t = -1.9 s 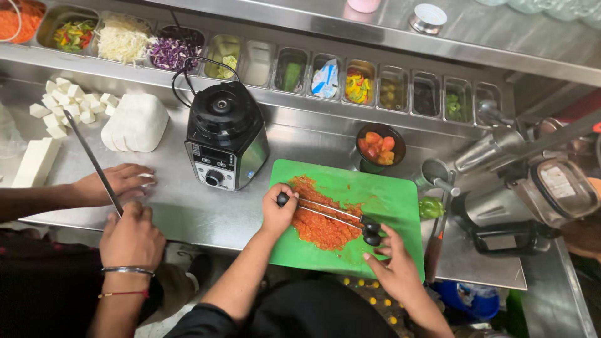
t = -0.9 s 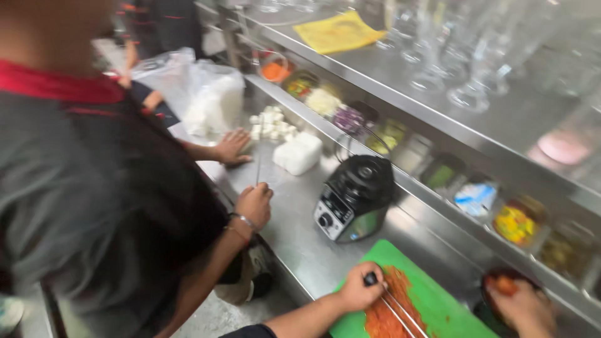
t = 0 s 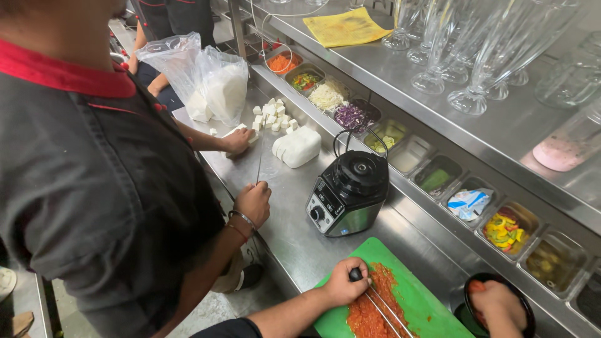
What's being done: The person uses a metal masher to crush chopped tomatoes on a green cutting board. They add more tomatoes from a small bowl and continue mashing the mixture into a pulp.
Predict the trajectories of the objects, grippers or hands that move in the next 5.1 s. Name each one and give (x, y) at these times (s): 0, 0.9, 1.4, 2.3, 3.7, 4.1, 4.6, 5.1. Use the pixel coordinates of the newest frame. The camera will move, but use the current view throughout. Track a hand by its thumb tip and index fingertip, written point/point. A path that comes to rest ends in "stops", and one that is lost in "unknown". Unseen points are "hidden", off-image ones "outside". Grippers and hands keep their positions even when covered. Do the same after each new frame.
double-bladed metal chopper with black handles: (385, 310) (397, 311) (405, 294) (397, 282) (400, 283) (397, 280) (396, 287) (395, 291)
first handful of tomato chunks: (478, 287) outside outside outside stops
second handful of tomato chunks: hidden hidden hidden (487, 299) (503, 320) (397, 325) stops
left hand: (370, 281)/(363, 278) (366, 264)/(365, 263) (369, 254)/(366, 251) (356, 249)/(355, 248) stops
right hand: (476, 293)/(481, 293) outside outside (485, 314)/(501, 291) (485, 323)/(489, 316) (441, 336)/(448, 324) (471, 301)/(475, 279) (480, 301)/(478, 293)

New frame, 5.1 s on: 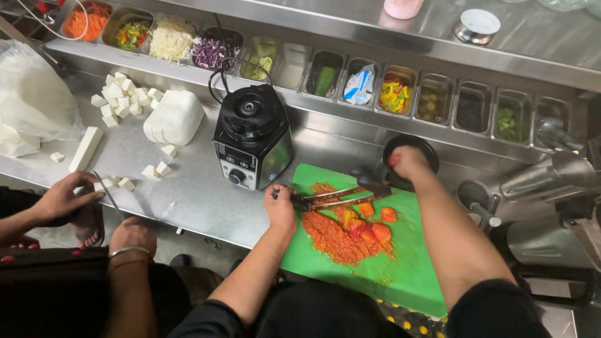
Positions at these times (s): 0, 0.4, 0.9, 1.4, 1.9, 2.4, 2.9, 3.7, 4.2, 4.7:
third handful of tomato chunks: (394, 160) (416, 155) (370, 217) (365, 221) stops
fourth handful of tomato chunks: hidden hidden hidden (400, 169) (402, 172) (405, 175) (407, 179) (382, 227) (388, 235) (388, 235)
right hand: (395, 164)/(391, 158) (411, 167)/(414, 154) (372, 227)/(371, 208) (401, 175)/(408, 164) (370, 173)/(372, 166) (378, 157)/(383, 165) (383, 162)/(385, 160) (383, 210)/(382, 205) (376, 260)/(388, 253) (364, 176)/(374, 165)

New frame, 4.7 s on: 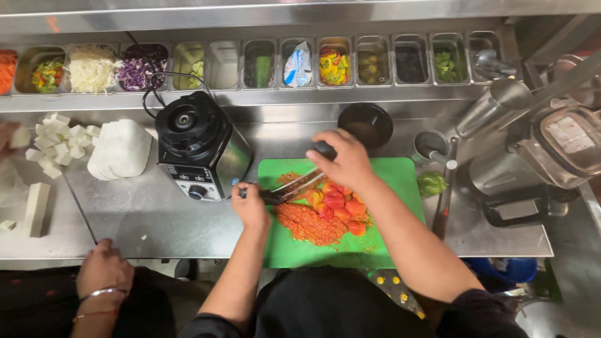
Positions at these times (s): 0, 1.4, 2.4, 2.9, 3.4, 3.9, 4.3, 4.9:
double-bladed metal chopper with black handles: (296, 184) (337, 194) (328, 184) (309, 183) (320, 178) (322, 179) (331, 197) (315, 194)
left hand: (255, 183)/(251, 184) (304, 177)/(300, 174) (297, 167)/(296, 161) (281, 170)/(276, 167) (292, 165)/(289, 161) (295, 163)/(291, 159) (307, 178)/(305, 174) (286, 175)/(284, 173)
right hand: (314, 158)/(322, 145) (376, 190)/(370, 185) (367, 176)/(364, 175) (348, 192)/(343, 189) (357, 179)/(355, 177) (359, 173)/(357, 170) (367, 191)/(364, 188) (355, 192)/(351, 188)

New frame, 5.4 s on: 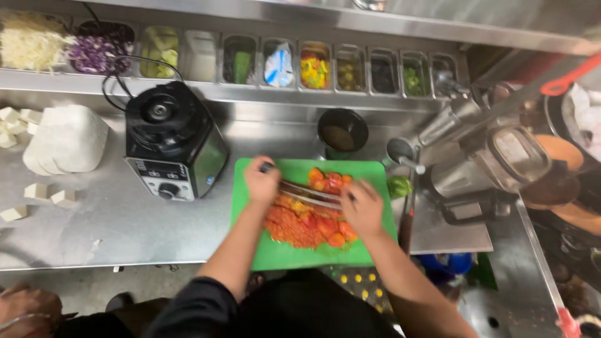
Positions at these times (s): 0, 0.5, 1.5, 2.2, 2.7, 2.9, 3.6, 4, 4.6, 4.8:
double-bladed metal chopper with black handles: (308, 194) (314, 197) (338, 207) (303, 175) (338, 177) (337, 172) (350, 187) (327, 188) (330, 200) (303, 186)
left hand: (279, 169)/(277, 164) (284, 175)/(284, 169) (305, 190)/(305, 185) (273, 161)/(272, 157) (305, 164)/(305, 161) (302, 155)/(302, 152) (318, 167)/(319, 161) (295, 169)/(295, 163) (301, 173)/(301, 165) (277, 167)/(275, 162)
right hand: (348, 192)/(349, 190) (351, 191)/(352, 188) (364, 209)/(367, 208) (345, 173)/(347, 173) (374, 187)/(376, 185) (370, 173)/(372, 172) (381, 183)/(379, 183) (356, 181)/(358, 183) (358, 191)/(360, 194) (337, 178)/(344, 181)

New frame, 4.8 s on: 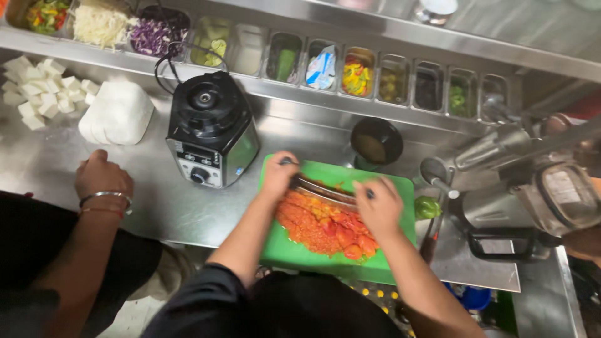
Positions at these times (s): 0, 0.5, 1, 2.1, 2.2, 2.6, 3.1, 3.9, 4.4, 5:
double-bladed metal chopper with black handles: (325, 192) (332, 200) (334, 193) (316, 196) (304, 190) (330, 204) (328, 201) (320, 188) (316, 188) (334, 196)
left hand: (302, 169)/(301, 163) (306, 173)/(306, 167) (308, 168)/(310, 163) (294, 175)/(289, 173) (275, 168)/(270, 163) (305, 173)/(302, 166) (308, 168)/(308, 161) (302, 153)/(301, 145) (297, 158)/(295, 151) (304, 165)/(303, 159)
right hand: (362, 189)/(368, 193) (366, 194)/(372, 198) (366, 194)/(373, 198) (352, 196)/(355, 200) (335, 186)/(340, 188) (361, 204)/(360, 205) (358, 205)/(357, 206) (353, 188)/(355, 189) (347, 193)/(351, 197) (363, 197)/(366, 201)

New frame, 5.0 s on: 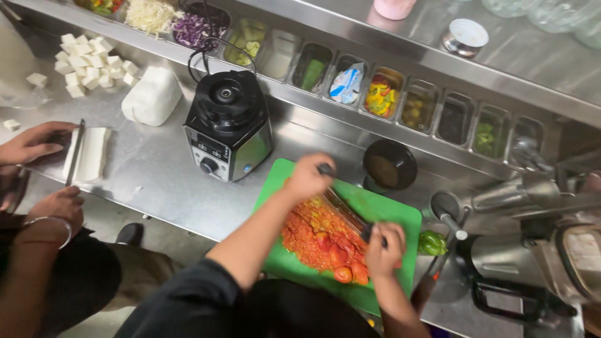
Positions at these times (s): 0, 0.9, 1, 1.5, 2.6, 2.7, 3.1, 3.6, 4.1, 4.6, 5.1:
double-bladed metal chopper with black handles: (347, 212) (305, 189) (293, 180) (325, 200) (339, 227) (354, 233) (334, 221) (322, 206) (318, 200) (308, 201) (310, 197)
left hand: (324, 176)/(324, 170) (266, 177)/(261, 175) (256, 178)/(250, 179) (290, 201)/(286, 198) (324, 196)/(317, 194) (334, 207)/(324, 202) (313, 188)/(311, 184) (303, 180)/(305, 174) (298, 173)/(298, 168) (289, 175)/(288, 170) (291, 171)/(291, 167)
right hand: (376, 219)/(378, 223) (339, 178)/(347, 182) (321, 164)/(329, 166) (356, 197)/(363, 203) (372, 232)/(370, 239) (384, 237)/(379, 241) (366, 218)/(368, 225) (360, 203)/(365, 209) (354, 202)/(361, 210) (345, 204)/(350, 210) (345, 203)/(352, 209)

